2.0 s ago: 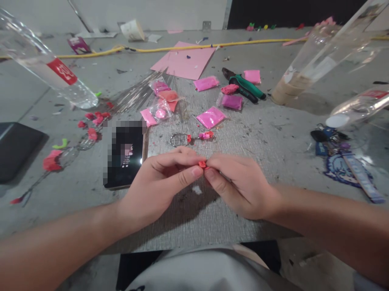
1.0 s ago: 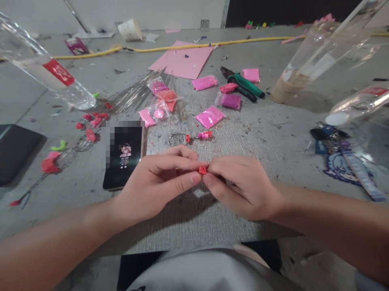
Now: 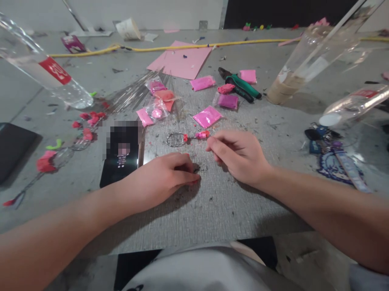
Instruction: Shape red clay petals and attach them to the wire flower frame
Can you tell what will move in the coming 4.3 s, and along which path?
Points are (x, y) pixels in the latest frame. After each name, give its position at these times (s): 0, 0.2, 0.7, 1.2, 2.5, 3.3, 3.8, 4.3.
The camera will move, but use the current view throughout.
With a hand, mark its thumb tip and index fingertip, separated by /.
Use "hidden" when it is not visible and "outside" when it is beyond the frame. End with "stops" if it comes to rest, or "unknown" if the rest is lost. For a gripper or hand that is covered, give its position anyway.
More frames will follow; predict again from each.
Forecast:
red clay petal: hidden hidden (187, 156) (193, 159) (194, 160) (194, 162) hidden hidden
left hand: (186, 178)/(200, 185) (179, 176)/(200, 181) (186, 160)/(188, 157) (195, 161)/(195, 161) (193, 162)/(195, 162) (195, 163)/(192, 172) (181, 159)/(182, 159) (187, 166)/(187, 164)
right hand: (208, 140)/(212, 156) (207, 143)/(213, 158) (202, 149)/(211, 163) (197, 163)/(197, 164) (198, 162)/(197, 166) (200, 167)/(196, 169) (203, 152)/(206, 158) (201, 153)/(205, 162)

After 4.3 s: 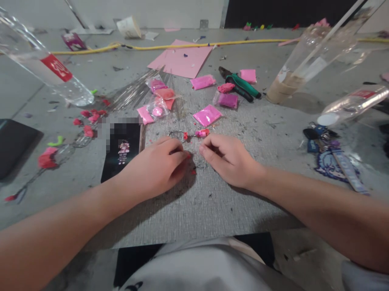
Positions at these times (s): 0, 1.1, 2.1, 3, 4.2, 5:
red clay petal: hidden hidden hidden hidden (194, 171) (200, 158)
left hand: (187, 163)/(187, 161) (188, 159)/(189, 159) (188, 159)/(189, 153) (193, 157)/(194, 162) (190, 172)/(188, 186) (191, 171)/(189, 171)
right hand: (200, 150)/(205, 159) (195, 154)/(199, 154) (195, 156)/(199, 158) (196, 171)/(195, 170) (195, 174)/(192, 174) (197, 166)/(202, 154)

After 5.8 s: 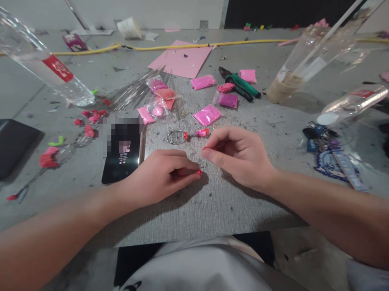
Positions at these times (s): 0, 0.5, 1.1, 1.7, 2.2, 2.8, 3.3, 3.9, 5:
small red clay rose: (199, 172) (196, 170) (198, 169) (191, 161) (190, 162) (194, 169) (197, 175) (198, 177) (199, 189)
red clay petal: (205, 149) (209, 171) (213, 183) (213, 176) (212, 167) (208, 171) (203, 177) (201, 177) hidden
left hand: (198, 175)/(198, 175) (191, 172)/(202, 168) (196, 170)/(203, 176) (194, 166)/(199, 166) (194, 167)/(200, 165) (195, 173)/(203, 170) (195, 178)/(207, 175) (195, 180)/(206, 177) (198, 194)/(212, 190)
right hand: (202, 153)/(209, 152) (206, 179)/(208, 177) (212, 191)/(209, 190) (212, 183)/(199, 175) (210, 176)/(206, 168) (206, 177)/(212, 174) (201, 184)/(214, 178) (200, 183)/(214, 180) (201, 203)/(216, 185)

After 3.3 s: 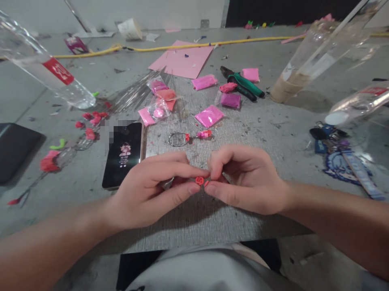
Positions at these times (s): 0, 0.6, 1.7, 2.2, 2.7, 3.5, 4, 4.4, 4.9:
small red clay rose: (199, 180) (201, 182) (200, 195) (199, 194) (196, 191) (194, 190) (196, 187) (197, 185) (185, 157)
left hand: (197, 184)/(211, 180) (197, 186)/(210, 183) (201, 201)/(216, 197) (201, 204)/(215, 194) (201, 198)/(216, 194) (200, 197)/(214, 193) (198, 187)/(204, 187) (199, 187)/(203, 185) (192, 160)/(191, 157)
right hand: (204, 191)/(219, 185) (203, 190)/(218, 187) (204, 211)/(220, 192) (203, 205)/(218, 189) (201, 211)/(217, 186) (200, 208)/(216, 189) (213, 151)/(219, 155) (210, 141)/(216, 147) (199, 168)/(200, 156)

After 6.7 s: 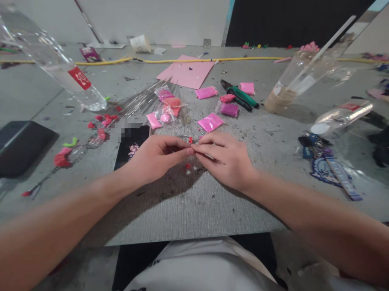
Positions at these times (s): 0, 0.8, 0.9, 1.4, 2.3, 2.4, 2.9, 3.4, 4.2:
wire flower frame with pink and red clay: (191, 141) (191, 141) (191, 141) (191, 141) (183, 131) (181, 128) (189, 138) (195, 143) (199, 145)
left hand: (195, 152)/(195, 156) (191, 152)/(186, 159) (188, 152)/(183, 157) (181, 154)/(184, 153) (175, 136)/(173, 143) (178, 134)/(174, 140) (194, 145)/(184, 151) (200, 153)/(192, 152) (202, 153)/(198, 154)
right hand: (197, 152)/(190, 152) (209, 151)/(211, 154) (207, 148)/(209, 151) (204, 148)/(201, 150) (201, 150)/(201, 153) (201, 146)/(201, 150) (202, 146)/(203, 146) (203, 150)/(199, 153) (198, 151)/(203, 150)

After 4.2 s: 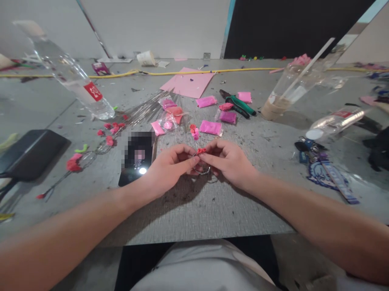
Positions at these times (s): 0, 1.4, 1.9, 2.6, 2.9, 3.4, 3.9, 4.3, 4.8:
small red clay rose: hidden hidden (188, 169) (200, 155) (198, 156) (198, 155) (199, 156) stops
wire flower frame with pink and red clay: (199, 150) (198, 154) (180, 141) (188, 148) (193, 152) (194, 151) (195, 152) (196, 154) (199, 156)
left hand: (203, 158)/(198, 159) (201, 160)/(194, 161) (184, 142)/(173, 146) (193, 153)/(186, 154) (199, 159)/(192, 161) (201, 160)/(192, 163) (202, 161)/(194, 164) (200, 161)/(194, 162) (202, 162)/(197, 163)
right hand: (199, 155)/(204, 155) (202, 155)/(202, 159) (191, 174)/(193, 172) (204, 160)/(201, 158) (202, 160)/(199, 160) (203, 159)/(202, 163) (204, 162)/(200, 164) (203, 161)/(203, 160) (201, 158)/(205, 163)

